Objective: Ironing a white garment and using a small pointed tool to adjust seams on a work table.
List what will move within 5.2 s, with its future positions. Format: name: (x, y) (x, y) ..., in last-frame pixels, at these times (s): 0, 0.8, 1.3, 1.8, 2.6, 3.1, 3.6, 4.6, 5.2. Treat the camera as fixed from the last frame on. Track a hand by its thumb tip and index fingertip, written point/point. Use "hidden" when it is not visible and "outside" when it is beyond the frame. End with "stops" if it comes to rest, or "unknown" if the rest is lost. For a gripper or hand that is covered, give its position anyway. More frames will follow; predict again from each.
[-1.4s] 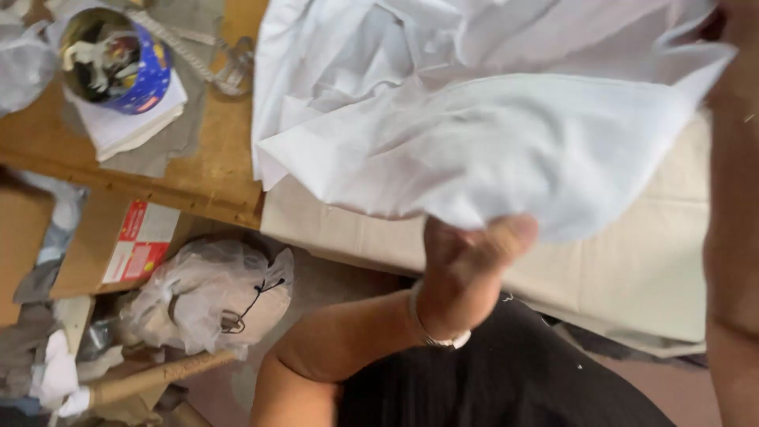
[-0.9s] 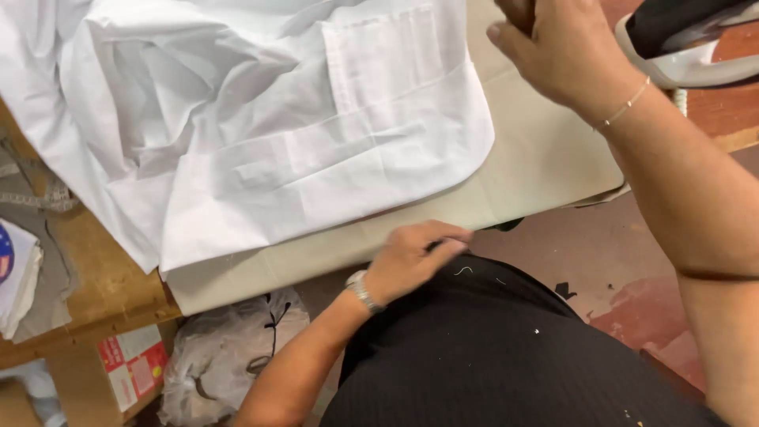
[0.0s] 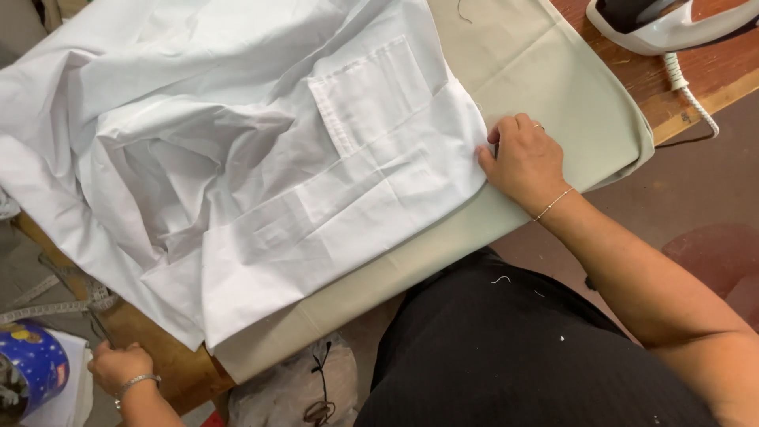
white garment with pocket: (243, 160) (264, 135) (266, 120) (273, 109) (266, 108) (265, 110) (266, 107) (258, 123) (258, 123)
wooden-handled pointed awl: (104, 337) (135, 334) stops
left hand: (131, 345)/(107, 342) (403, 273)/(405, 246) (462, 114)/(436, 95) (487, 125)/(499, 110) (491, 140)/(479, 132) (486, 143)/(482, 135) (483, 115)/(465, 90) (486, 191)/(507, 156) (481, 195)/(491, 164)
right hand: (481, 151)/(498, 146) (489, 177)/(514, 161) (474, 200)/(473, 194) (473, 206)/(481, 165) (501, 152)/(498, 152) (502, 150)/(515, 156) (501, 158)/(506, 146) (514, 169)/(508, 142) (487, 149)/(477, 108)

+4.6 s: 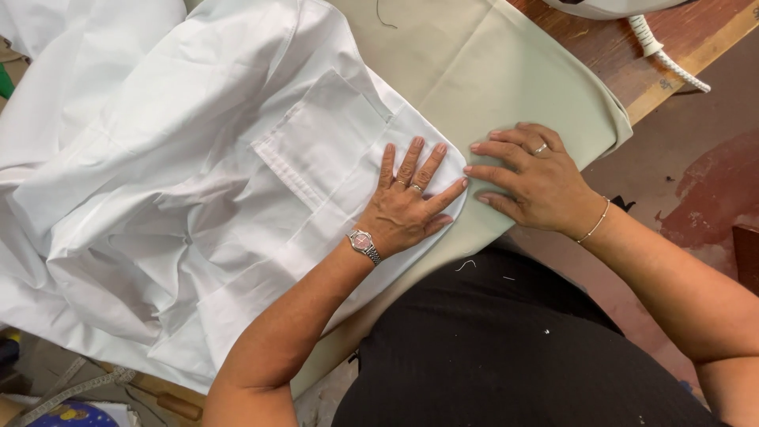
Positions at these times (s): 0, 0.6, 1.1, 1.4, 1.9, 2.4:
white garment with pocket: (213, 190) (213, 190) (198, 210) (208, 219) stops
left hand: (455, 217)/(469, 179) (450, 223)/(452, 191) (373, 192)/(328, 171) (337, 204)/(309, 221) (441, 228)/(448, 200) (428, 181)/(440, 162)
right hand: (477, 195)/(465, 168) (446, 173)/(426, 132) (426, 180)/(408, 115) (420, 185)/(400, 114) (410, 169)/(384, 104) (480, 264)/(449, 214)

